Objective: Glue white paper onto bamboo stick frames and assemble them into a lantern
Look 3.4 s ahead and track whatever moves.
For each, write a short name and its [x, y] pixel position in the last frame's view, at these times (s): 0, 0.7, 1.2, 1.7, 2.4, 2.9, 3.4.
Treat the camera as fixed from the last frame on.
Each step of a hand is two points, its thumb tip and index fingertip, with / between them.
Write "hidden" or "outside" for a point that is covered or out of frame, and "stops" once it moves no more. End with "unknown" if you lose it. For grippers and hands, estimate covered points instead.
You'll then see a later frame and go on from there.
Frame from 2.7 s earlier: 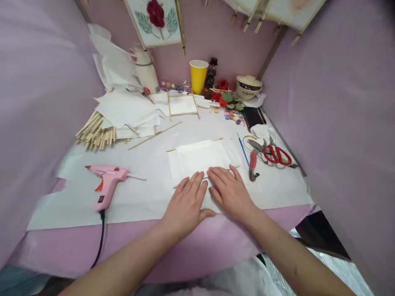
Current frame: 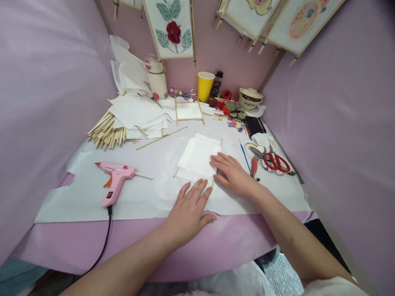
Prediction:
pink hot glue gun: [118, 176] [118, 176] [118, 176] [118, 176] [121, 177] [243, 199] [232, 203]
left hand: [216, 215]/[213, 190] [198, 192]/[195, 177] [199, 193]/[194, 176] [197, 190]/[195, 173] [121, 191]/[118, 197] [239, 232]/[238, 227] [189, 167]/[191, 159]
right hand: [216, 176]/[209, 164] [221, 188]/[217, 177] [221, 179]/[216, 169] [219, 181]/[215, 172] [224, 193]/[219, 181] [233, 208]/[222, 196] [224, 211]/[215, 211]

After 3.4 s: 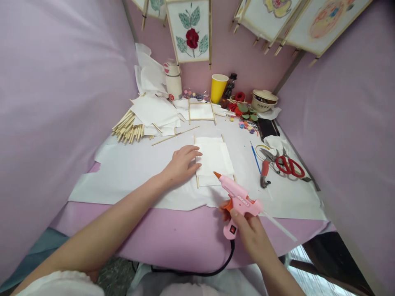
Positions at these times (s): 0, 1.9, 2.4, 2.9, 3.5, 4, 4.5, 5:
pink hot glue gun: [239, 200] [220, 197] [222, 202] [225, 204] [232, 204] [239, 203] [245, 204] [253, 194]
right hand: [232, 206]/[223, 206] [214, 204]/[219, 220] [216, 211]/[223, 227] [219, 214]/[228, 229] [225, 212]/[237, 230] [232, 209]/[240, 228] [237, 210]/[243, 227] [245, 200]/[246, 215]

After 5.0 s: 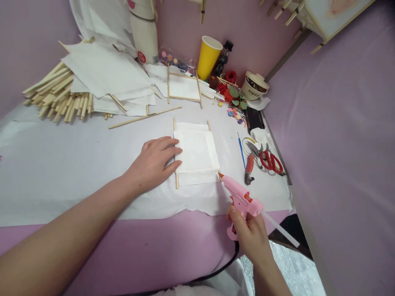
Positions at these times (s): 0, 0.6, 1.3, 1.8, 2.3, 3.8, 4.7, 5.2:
pink hot glue gun: [241, 200] [239, 197] [241, 204] [241, 206] [243, 209] [210, 202] [225, 199] [234, 197]
right hand: [232, 206]/[231, 221] [229, 202]/[231, 218] [231, 210]/[232, 225] [231, 212]/[234, 230] [232, 215]/[233, 231] [201, 212]/[205, 223] [215, 207]/[217, 221] [222, 203]/[226, 217]

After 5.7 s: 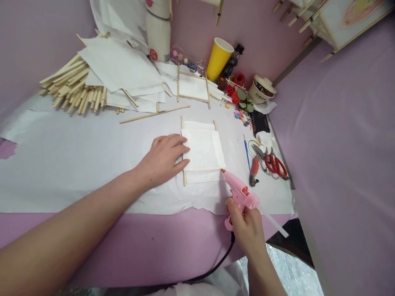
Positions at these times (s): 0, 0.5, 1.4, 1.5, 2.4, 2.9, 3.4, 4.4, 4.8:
pink hot glue gun: [241, 195] [246, 196] [231, 197] [227, 195] [227, 193] [246, 200] [236, 202] [104, 153] [104, 153]
left hand: [188, 159]/[190, 153] [188, 159]/[189, 153] [186, 160]/[188, 155] [186, 160]/[188, 155] [186, 160]/[188, 156] [186, 158]/[190, 150] [231, 250]/[224, 237] [177, 158]/[175, 155] [180, 150]/[179, 142]
right hand: [230, 199]/[229, 211] [234, 199]/[229, 207] [223, 203]/[215, 204] [218, 202]/[212, 209] [220, 201]/[217, 207] [247, 205]/[229, 207] [235, 218]/[214, 193] [216, 229]/[208, 221] [214, 231]/[205, 224]

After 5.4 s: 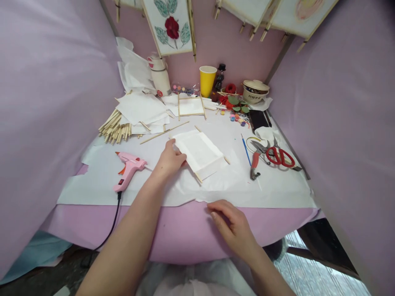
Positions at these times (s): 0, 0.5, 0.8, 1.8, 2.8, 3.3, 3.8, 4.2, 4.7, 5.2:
bamboo frame covered in white paper: [199, 152] [210, 163] [207, 163] [205, 165] [205, 165] [205, 164] [203, 157] stops
left hand: [185, 157]/[175, 141] [189, 161]/[184, 148] [188, 162]/[182, 148] [189, 168]/[183, 148] [187, 170]/[183, 148] [187, 170]/[184, 148] [203, 179]/[208, 170] [212, 191]/[218, 184] [204, 169]/[206, 172] [206, 168]/[207, 173]
right hand: [215, 213]/[208, 207] [216, 192]/[209, 180] [220, 193]/[213, 184] [204, 197]/[208, 175] [205, 199]/[199, 187] [200, 198]/[194, 182] [232, 193]/[225, 180] [231, 171]/[226, 167] [221, 164]/[219, 167] [222, 163]/[220, 167]

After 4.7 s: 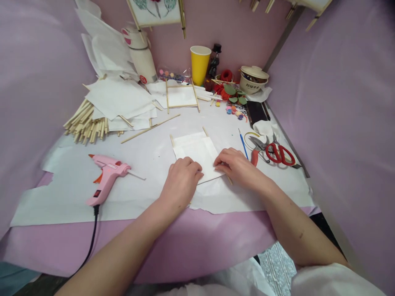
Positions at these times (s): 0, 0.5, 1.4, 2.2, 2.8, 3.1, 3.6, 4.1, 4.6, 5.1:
left hand: [200, 172]/[201, 175] [201, 171]/[203, 177] [199, 171]/[199, 176] [197, 170]/[198, 175] [218, 208]/[217, 188] [220, 208]/[211, 181] [215, 205]/[199, 173] [213, 203]/[202, 174] [206, 191]/[201, 173] [211, 191]/[200, 169]
right hand: [218, 166]/[216, 169] [220, 164]/[218, 169] [220, 165]/[218, 170] [219, 164]/[217, 169] [224, 193]/[212, 182] [219, 188]/[208, 177] [220, 181]/[217, 165] [215, 185]/[209, 168] [222, 182]/[212, 170] [216, 182]/[206, 171]

